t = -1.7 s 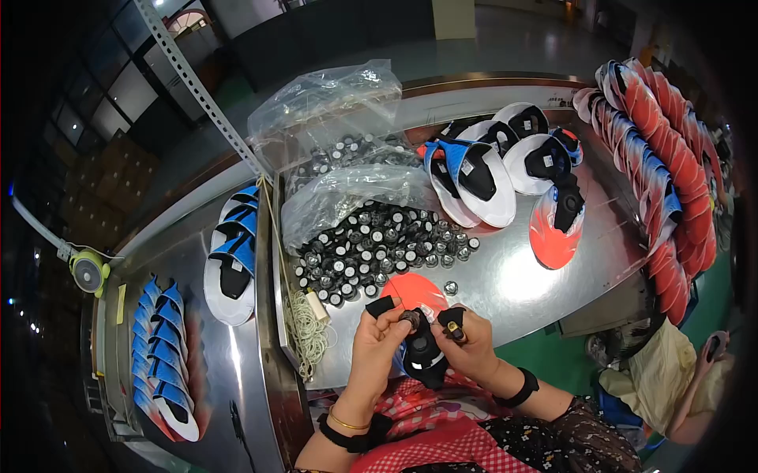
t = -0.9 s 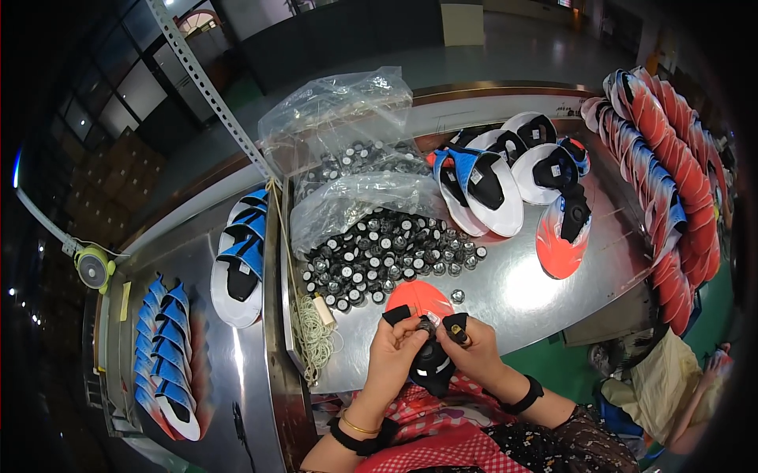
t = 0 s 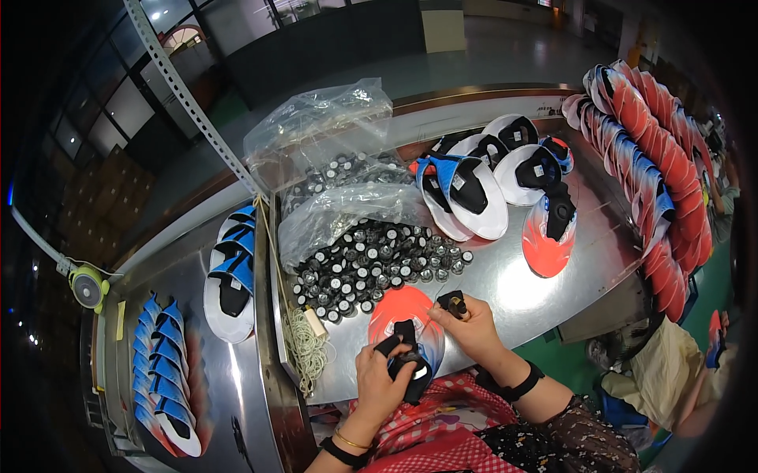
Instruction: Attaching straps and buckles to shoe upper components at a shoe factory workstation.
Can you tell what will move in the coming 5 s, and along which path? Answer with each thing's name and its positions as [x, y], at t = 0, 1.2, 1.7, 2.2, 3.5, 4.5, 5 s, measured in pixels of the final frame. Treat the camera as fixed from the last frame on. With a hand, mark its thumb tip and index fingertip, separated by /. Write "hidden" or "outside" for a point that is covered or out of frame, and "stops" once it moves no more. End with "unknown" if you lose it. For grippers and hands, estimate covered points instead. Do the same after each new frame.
red, blue and black shoe upper: [409, 335] [413, 338] [419, 338] [419, 338] [412, 354] [385, 349] [383, 347]
small yellow-handled pliers: [456, 307] [457, 322] [459, 322] [442, 329] [452, 304] [470, 304] [448, 321]
left hand: [409, 364]/[400, 344] [420, 326]/[419, 325] [418, 323]/[416, 322] [416, 323]/[416, 318] [407, 334]/[415, 334] [416, 324]/[415, 327] [409, 331]/[409, 325]
right hand: [430, 313]/[434, 314] [436, 331]/[436, 329] [444, 329]/[451, 312] [437, 332]/[439, 316] [458, 308]/[461, 302] [452, 305]/[455, 304] [424, 330]/[427, 324]

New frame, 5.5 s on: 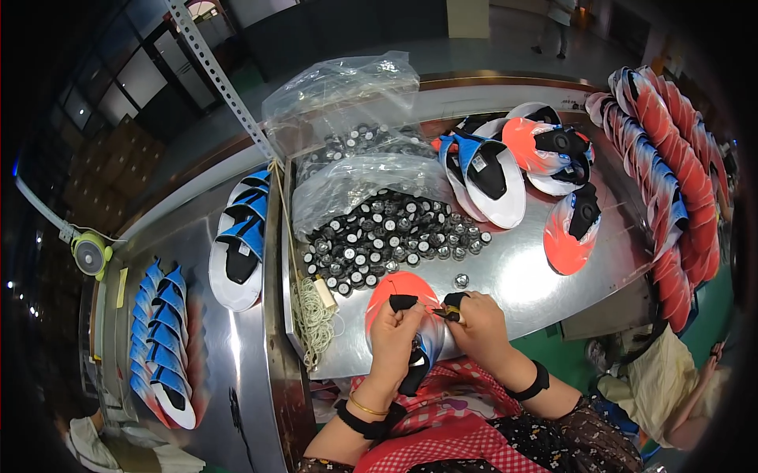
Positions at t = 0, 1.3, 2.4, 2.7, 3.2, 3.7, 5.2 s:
small yellow-handled pliers: [447, 313] [452, 307] [447, 295] [448, 298] [452, 303] [447, 321] [453, 321]
left hand: [421, 303]/[419, 302] [435, 313]/[433, 315] [428, 305]/[447, 312] [432, 306]/[450, 321] [430, 316]/[440, 340] [433, 331]/[426, 357] [420, 351]/[412, 342]
right hand: [450, 316]/[453, 307] [460, 309]/[461, 302] [448, 297]/[442, 280] [446, 304]/[446, 283] [441, 306]/[442, 291] [459, 308]/[435, 311] [429, 330]/[430, 327]

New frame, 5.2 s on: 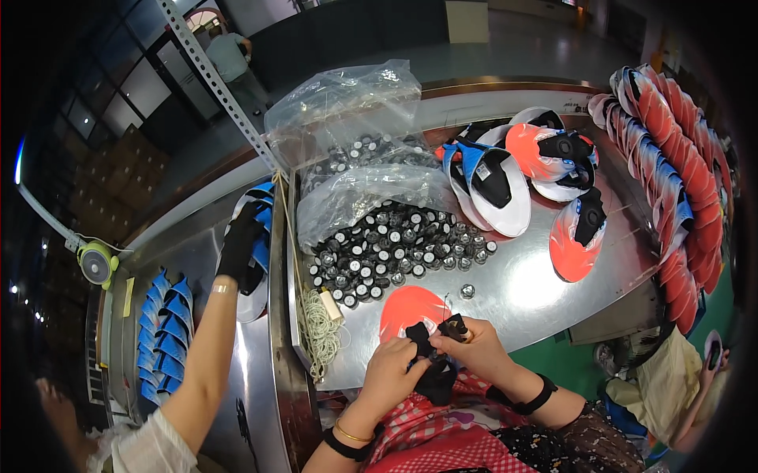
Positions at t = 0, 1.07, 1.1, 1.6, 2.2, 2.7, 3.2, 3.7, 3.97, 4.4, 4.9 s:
red, blue and black shoe upper: [423, 337] [423, 338] [424, 338] [426, 332] [428, 323] [434, 325] [432, 337] [434, 343] [430, 336] [411, 320] [226, 325]
small yellow-handled pliers: [459, 332] [458, 357] [461, 357] [434, 353] [483, 285] [453, 327] [460, 340] [461, 343] [450, 343] [472, 351] [580, 276]
round black dial buckle: [422, 355] [396, 313] [396, 312] [394, 290] hidden hidden hidden hidden hidden hidden hidden
left hand: [427, 362]/[419, 354] [403, 315]/[404, 312] [401, 314]/[402, 311] [399, 293]/[401, 293] [440, 376]/[430, 340] [428, 358]/[420, 342] [425, 354]/[415, 343] [424, 366]/[420, 360] [419, 365]/[411, 362] [386, 354]/[382, 340] [300, 339]/[278, 325]
right hand: [436, 342]/[436, 339] [429, 364]/[435, 351] [429, 360]/[434, 343] [413, 369]/[413, 358] [471, 293]/[468, 276] [446, 338]/[443, 330] [447, 352]/[444, 332] [444, 353]/[445, 340] [437, 356]/[440, 344] [449, 353]/[447, 328] [581, 281]/[584, 276]

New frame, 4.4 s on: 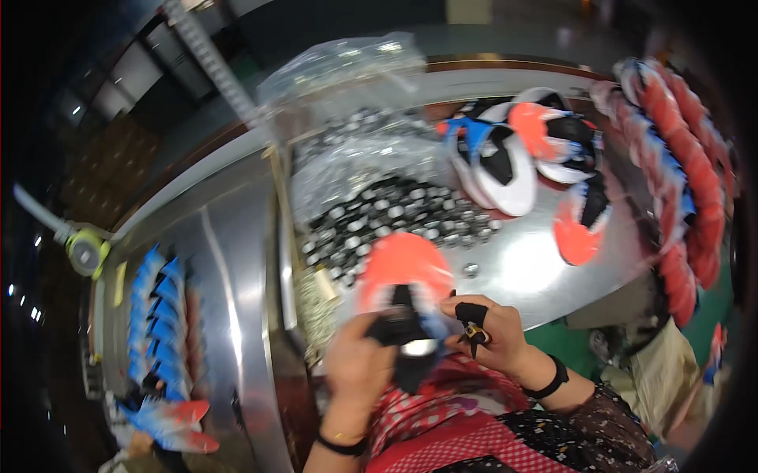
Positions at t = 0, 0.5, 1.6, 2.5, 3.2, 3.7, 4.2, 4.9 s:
red, blue and black shoe upper: [406, 302] [214, 313] [214, 313] [214, 313] [214, 313] [214, 313] hidden hidden
red, blue and black shoe upper: [583, 219] [583, 219] [428, 315] [422, 334] stops
small yellow-handled pliers: [474, 333] [578, 257] [473, 357] hidden [432, 328] [425, 347] [421, 342] [465, 318]
round black dial buckle: [470, 270] [470, 270] hidden [370, 316] [374, 322] [376, 323] [392, 326] [416, 329]
left hand: [383, 339]/[378, 324] [292, 326]/[267, 312] [408, 315]/[414, 318] [369, 324]/[359, 304] [373, 330]/[364, 310] [371, 331]/[367, 311] [388, 333]/[387, 314] [409, 338]/[378, 305]
right hand: [450, 336]/[448, 310] [579, 262]/[582, 257] [462, 373]/[454, 363] [440, 371]/[427, 364] [409, 335]/[412, 332] [408, 341]/[420, 336] [410, 339]/[416, 334] [440, 321]/[447, 316]

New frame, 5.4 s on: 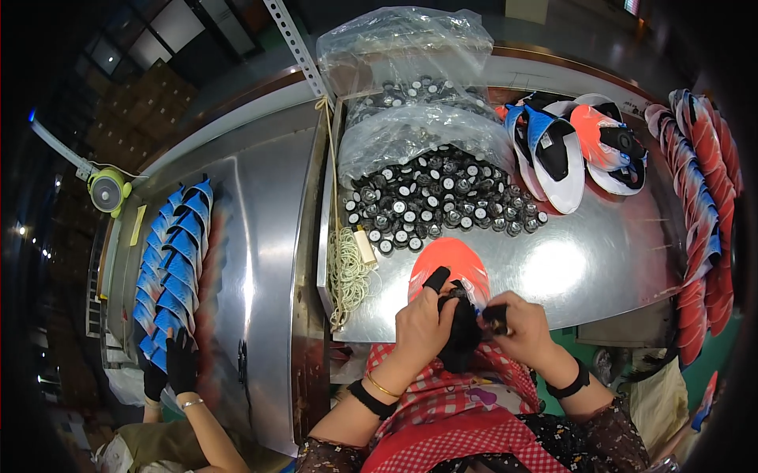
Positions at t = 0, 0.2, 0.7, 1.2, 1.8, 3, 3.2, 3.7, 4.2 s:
small yellow-handled pliers: [495, 324] [515, 297] [493, 309] [490, 313] [499, 309] [507, 284] [529, 267] [504, 301] [512, 287]
round black dial buckle: [450, 299] [452, 290] [444, 292] [456, 302] [455, 293] [454, 313] [457, 314] hidden hidden
left hand: [453, 302]/[442, 276] [445, 297]/[430, 271] [439, 294]/[439, 271] [446, 302]/[448, 277] [450, 294]/[445, 268] [457, 319]/[449, 280] [461, 320]/[450, 283] [475, 285]/[474, 286] [474, 288]/[475, 282]
right hand: [491, 326]/[487, 318] [479, 300]/[481, 295] [469, 305]/[479, 299] [463, 317]/[476, 302] [467, 317]/[481, 302] [482, 287]/[488, 280] [501, 267]/[503, 267] [496, 291]/[499, 280] [485, 293]/[490, 287]

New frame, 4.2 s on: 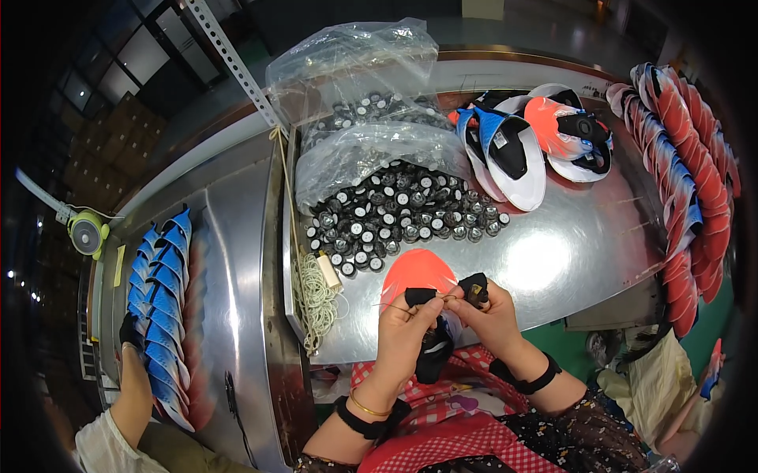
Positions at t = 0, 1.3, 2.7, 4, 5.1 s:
red, blue and black shoe upper: [426, 313] [419, 317] [401, 323] stops
small yellow-handled pliers: [477, 296] [457, 301] [453, 314] [447, 302] [465, 277]
left hand: [437, 302]/[438, 295] [439, 308]/[435, 312] [418, 301]/[417, 303] [426, 307]/[422, 310] [421, 301]/[432, 304]
right hand: [450, 305]/[454, 298] [468, 301]/[471, 291] [449, 303]/[446, 292] [454, 306]/[449, 292] [471, 275]/[461, 260]

